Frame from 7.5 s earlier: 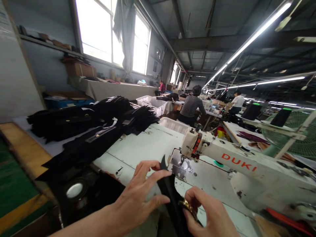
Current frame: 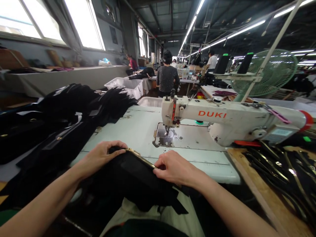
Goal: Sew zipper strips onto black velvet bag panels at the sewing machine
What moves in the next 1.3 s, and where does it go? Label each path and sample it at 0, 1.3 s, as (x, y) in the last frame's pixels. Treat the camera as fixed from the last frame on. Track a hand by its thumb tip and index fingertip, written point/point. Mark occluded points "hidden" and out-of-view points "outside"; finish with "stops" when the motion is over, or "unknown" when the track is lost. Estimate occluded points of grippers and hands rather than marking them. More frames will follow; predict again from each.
left hand: (129, 151)/(127, 151) (121, 150)/(123, 149)
right hand: (158, 172)/(165, 178) (158, 173)/(164, 171)

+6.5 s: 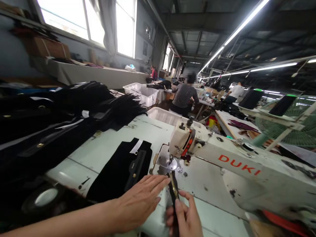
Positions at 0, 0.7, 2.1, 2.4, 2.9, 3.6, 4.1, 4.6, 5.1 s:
black velvet panel with white label: (122, 170) (123, 177) (145, 179) (145, 179) (145, 178) (146, 176) (146, 184) (147, 172) (141, 179)
black and gold zipper strip: (174, 194) (163, 190) (166, 189) (167, 188) (167, 188) (167, 185) (165, 196) (158, 200) (193, 195)
left hand: (152, 198)/(167, 182) (151, 157)/(158, 153) (158, 190)/(170, 170) (157, 190)/(170, 171) (158, 188)/(172, 169) (162, 183)/(172, 166) (162, 189)/(170, 171) (148, 181)/(152, 186) (153, 178)/(153, 183)
right hand: (172, 197)/(171, 193) (171, 186)/(163, 179) (167, 194)/(164, 182) (169, 190)/(166, 178) (169, 181)/(169, 170) (171, 179)/(170, 164) (178, 183)/(171, 169) (158, 225)/(154, 208) (195, 202)/(191, 194)

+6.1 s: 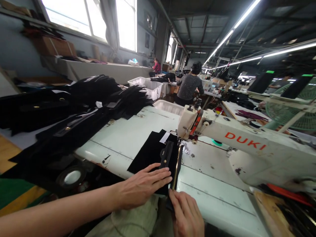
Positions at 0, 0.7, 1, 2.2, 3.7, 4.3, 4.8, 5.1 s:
black velvet panel with white label: (155, 158) (155, 159) (154, 157) (159, 145) (159, 148) stops
black and gold zipper strip: (176, 172) (176, 173) (175, 170) (177, 157) (176, 166) (176, 164) (175, 161) (176, 165)
left hand: (154, 188)/(173, 181) (162, 213)/(177, 181) (163, 202)/(178, 179) (169, 172)/(185, 162) (173, 189)/(183, 170) (170, 187)/(185, 171) (172, 189)/(178, 175) (172, 192)/(176, 175)
right hand: (181, 207)/(170, 192) (175, 202)/(167, 192) (183, 171)/(177, 168) (185, 156)/(184, 148) (182, 156)/(180, 150) (185, 151)/(182, 151) (186, 149)/(184, 150) (184, 147)/(185, 150)

